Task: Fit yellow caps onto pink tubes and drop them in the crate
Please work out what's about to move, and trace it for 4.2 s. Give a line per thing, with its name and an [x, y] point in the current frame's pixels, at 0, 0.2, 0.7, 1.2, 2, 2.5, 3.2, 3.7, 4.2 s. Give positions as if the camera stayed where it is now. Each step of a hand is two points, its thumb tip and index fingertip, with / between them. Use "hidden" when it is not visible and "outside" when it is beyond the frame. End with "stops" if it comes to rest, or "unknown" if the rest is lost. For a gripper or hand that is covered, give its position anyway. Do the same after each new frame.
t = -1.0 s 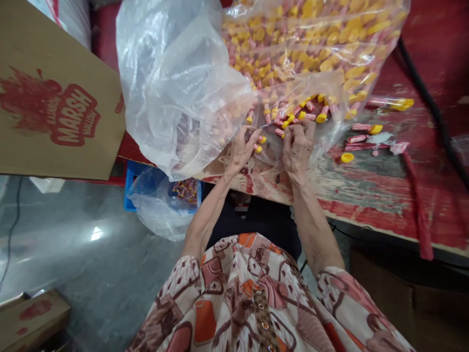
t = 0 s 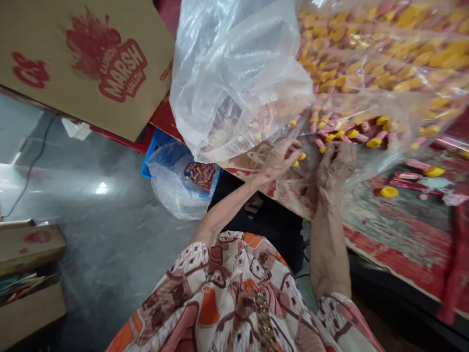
bunch of pink tubes with yellow caps: [298, 158] [289, 153] [296, 158] [311, 167] [292, 162] [282, 160] [260, 161] [245, 162] [190, 180]
left hand: [294, 144]/[296, 147] [285, 141]/[290, 145] [300, 151]/[298, 153] [309, 151]/[307, 156] [296, 157]/[303, 159] [284, 143]/[282, 146] [292, 159]/[295, 157] [244, 158]/[241, 158] [190, 167]/[191, 172]
right hand: [330, 147]/[323, 149] [330, 145]/[322, 145] [325, 145]/[325, 138] [326, 138]/[320, 137] [320, 147]/[316, 141] [316, 148]/[312, 139] [313, 148]/[309, 142] [321, 150]/[320, 141] [317, 151]/[313, 146]

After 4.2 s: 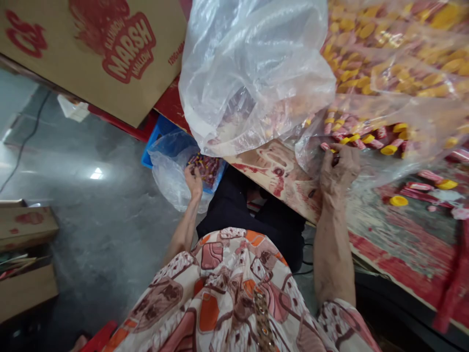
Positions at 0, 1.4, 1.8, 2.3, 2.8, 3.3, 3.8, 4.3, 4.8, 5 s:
pink tube with yellow cap: [328, 148] [332, 142] [321, 147] [318, 149] [316, 151] [313, 153] [287, 146] [265, 140] [246, 120] hidden
pink tube with yellow cap: hidden hidden hidden [333, 141] [333, 141] [333, 141] [333, 141] [333, 141] [333, 141] [324, 142]
left hand: [195, 158]/[195, 164] [251, 102]/[242, 98] [318, 134]/[303, 137] [311, 155]/[311, 154] [310, 158]/[312, 158] [312, 156]/[309, 158] [309, 164]/[315, 167] [265, 137]/[267, 127] [249, 103]/[240, 107] unknown
right hand: [329, 153]/[325, 147] [324, 145]/[316, 144] [321, 143]/[317, 143] [334, 146]/[338, 132] [330, 142]/[331, 137] [343, 139]/[334, 149] [342, 145]/[333, 145] [325, 149]/[325, 140] [329, 148]/[327, 146] [323, 144]/[323, 146]

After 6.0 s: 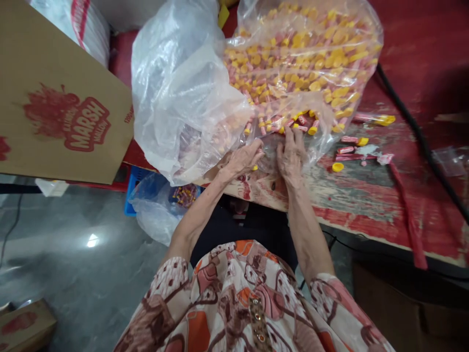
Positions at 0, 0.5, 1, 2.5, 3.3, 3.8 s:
pink tube with yellow cap: [253, 167] [254, 164] [257, 154] [254, 157] [255, 161] [255, 163]
pink tube with yellow cap: hidden [281, 137] [276, 141] [257, 141] [257, 142] [256, 147]
left hand: [261, 153]/[261, 152] [260, 152]/[258, 151] [260, 146]/[259, 143] [247, 151]/[253, 146] [257, 155]/[263, 153] [255, 154]/[252, 146]
right hand: [282, 145]/[280, 127] [278, 139]/[276, 135] [276, 138]/[277, 139] stops

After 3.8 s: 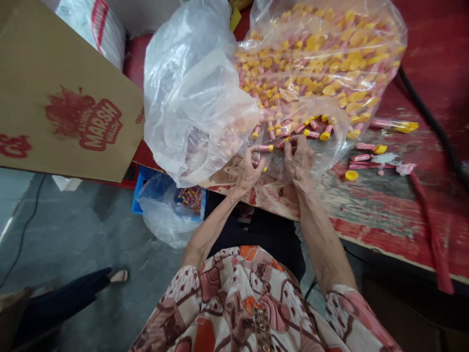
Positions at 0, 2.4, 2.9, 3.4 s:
left hand: [262, 158]/[259, 150] [190, 192]/[188, 194] unknown
right hand: [286, 142]/[285, 144] [292, 143]/[306, 146] [296, 142]/[316, 143] [215, 181]/[226, 181]

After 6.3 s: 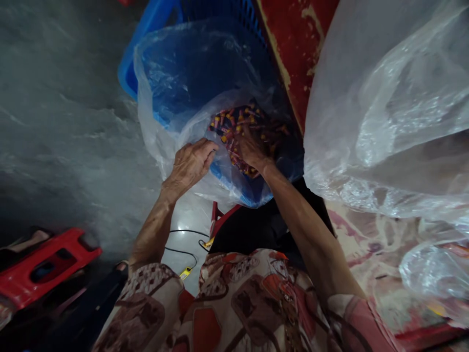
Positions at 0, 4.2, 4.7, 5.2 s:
pink tube with yellow cap: hidden [267, 162] [434, 267] [412, 239]
clear plastic tube: hidden hidden [433, 276] [403, 238]
left hand: [211, 151]/[219, 153] [264, 161]/[263, 160] [417, 256]/[420, 262] unknown
right hand: [238, 141]/[231, 136] [351, 200]/[380, 187] [404, 265]/[421, 258] [403, 244]/[411, 233]

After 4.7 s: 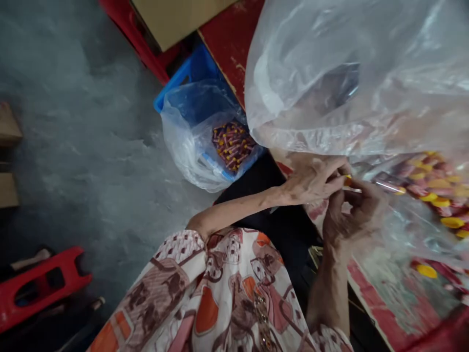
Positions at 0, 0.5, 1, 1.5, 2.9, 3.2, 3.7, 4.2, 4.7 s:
pink tube with yellow cap: [349, 182] [359, 190] [388, 199] [370, 198] hidden hidden hidden hidden hidden
pink tube with yellow cap: hidden hidden hidden hidden hidden [426, 199] [378, 193] [338, 181] [329, 178]
clear plastic tube: [352, 190] [338, 178] [328, 170] [356, 182] [344, 173] [365, 181] [363, 187] [334, 176] [326, 173]
right hand: [331, 186]/[340, 178] [353, 195]/[357, 185] [375, 199]/[379, 192] [382, 200]/[370, 197] [414, 184]/[411, 189] [434, 199]/[414, 205] [392, 207]/[372, 193] [427, 215]/[420, 196] [402, 203]/[417, 187]

